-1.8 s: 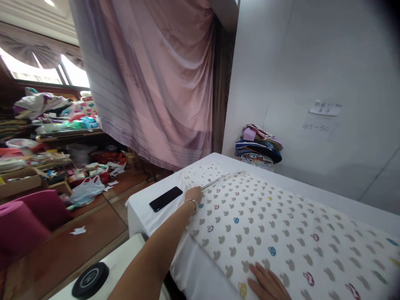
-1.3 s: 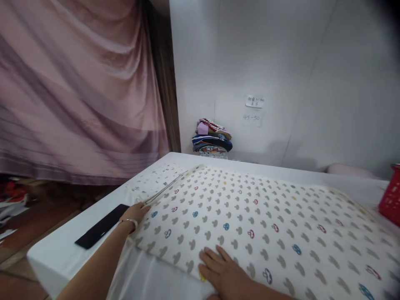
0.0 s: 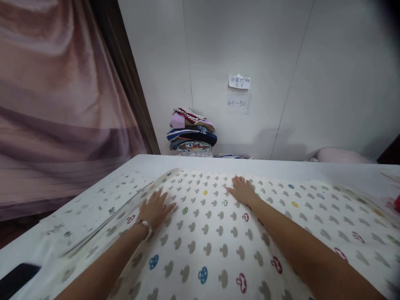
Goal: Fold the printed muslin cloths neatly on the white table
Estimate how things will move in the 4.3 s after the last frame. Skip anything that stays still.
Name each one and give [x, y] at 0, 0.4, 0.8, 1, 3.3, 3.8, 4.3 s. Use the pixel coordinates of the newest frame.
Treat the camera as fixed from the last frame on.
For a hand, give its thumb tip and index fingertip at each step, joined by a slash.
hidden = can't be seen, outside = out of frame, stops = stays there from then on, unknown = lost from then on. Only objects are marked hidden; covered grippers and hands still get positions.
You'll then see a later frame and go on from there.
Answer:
mushroom-print muslin cloth: [228, 233] [223, 230] [227, 220] [231, 220] [234, 210] [233, 215] [257, 255]
left hand: [174, 205]/[169, 194] [181, 176]/[174, 172] [194, 183]/[191, 175] unknown
right hand: [226, 187]/[230, 179] [246, 187]/[250, 180] [241, 193]/[245, 183] [262, 197]/[264, 187] [371, 202]/[369, 205] [376, 211]/[379, 214] outside

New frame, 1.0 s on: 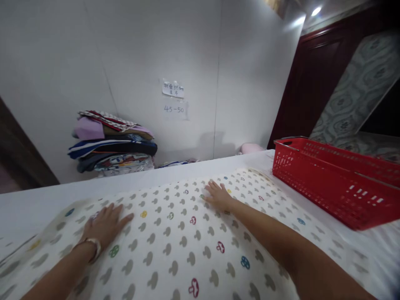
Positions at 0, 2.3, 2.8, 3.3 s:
mushroom-print muslin cloth: [181, 233] [185, 221] [185, 227] [206, 255]
right hand: [205, 198]/[207, 188] [266, 176]/[266, 178] [268, 180]/[270, 182] [324, 229]/[331, 234]

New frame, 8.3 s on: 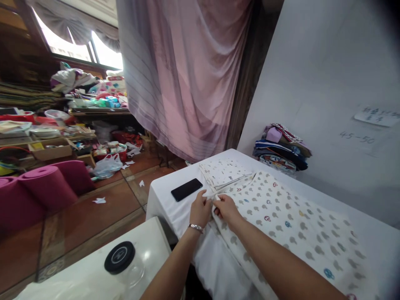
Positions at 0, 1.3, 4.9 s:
mushroom-print muslin cloth: [281, 229] [278, 227] outside
left hand: [209, 200]/[207, 190] [210, 194]/[205, 186] [276, 274]/[279, 269]
right hand: [214, 202]/[214, 200] outside/[298, 283] unknown

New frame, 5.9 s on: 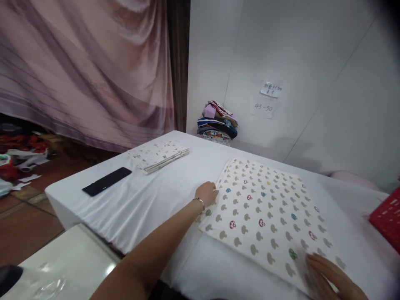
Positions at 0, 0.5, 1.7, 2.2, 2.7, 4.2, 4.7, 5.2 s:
mushroom-print muslin cloth: [266, 208] [259, 204] [250, 207] [251, 206] [250, 207] [248, 207] [250, 208] [248, 205]
left hand: [217, 191]/[215, 193] [218, 191]/[216, 189] [222, 188]/[220, 194] [218, 188]/[220, 190] stops

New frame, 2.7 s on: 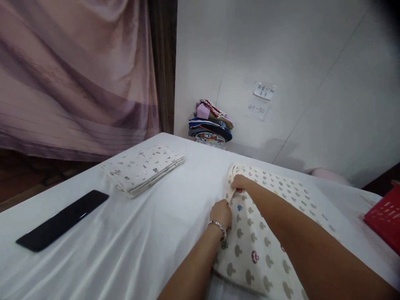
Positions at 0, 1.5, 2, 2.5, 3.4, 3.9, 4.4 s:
left hand: [225, 206]/[229, 207] [233, 211]/[230, 210] [230, 207]/[233, 205] [232, 209]/[232, 209] [225, 207]/[224, 206] [223, 210]/[223, 207] [228, 204]/[223, 207]

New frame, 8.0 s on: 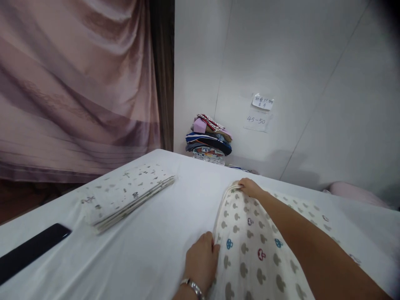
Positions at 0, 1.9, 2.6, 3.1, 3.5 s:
mushroom-print muslin cloth: [266, 242] [259, 241] [264, 242] [279, 258] [278, 267]
left hand: [215, 246]/[213, 249] [217, 245]/[216, 249] [217, 246]/[216, 248] [222, 246]/[222, 251] [217, 244]/[219, 236]

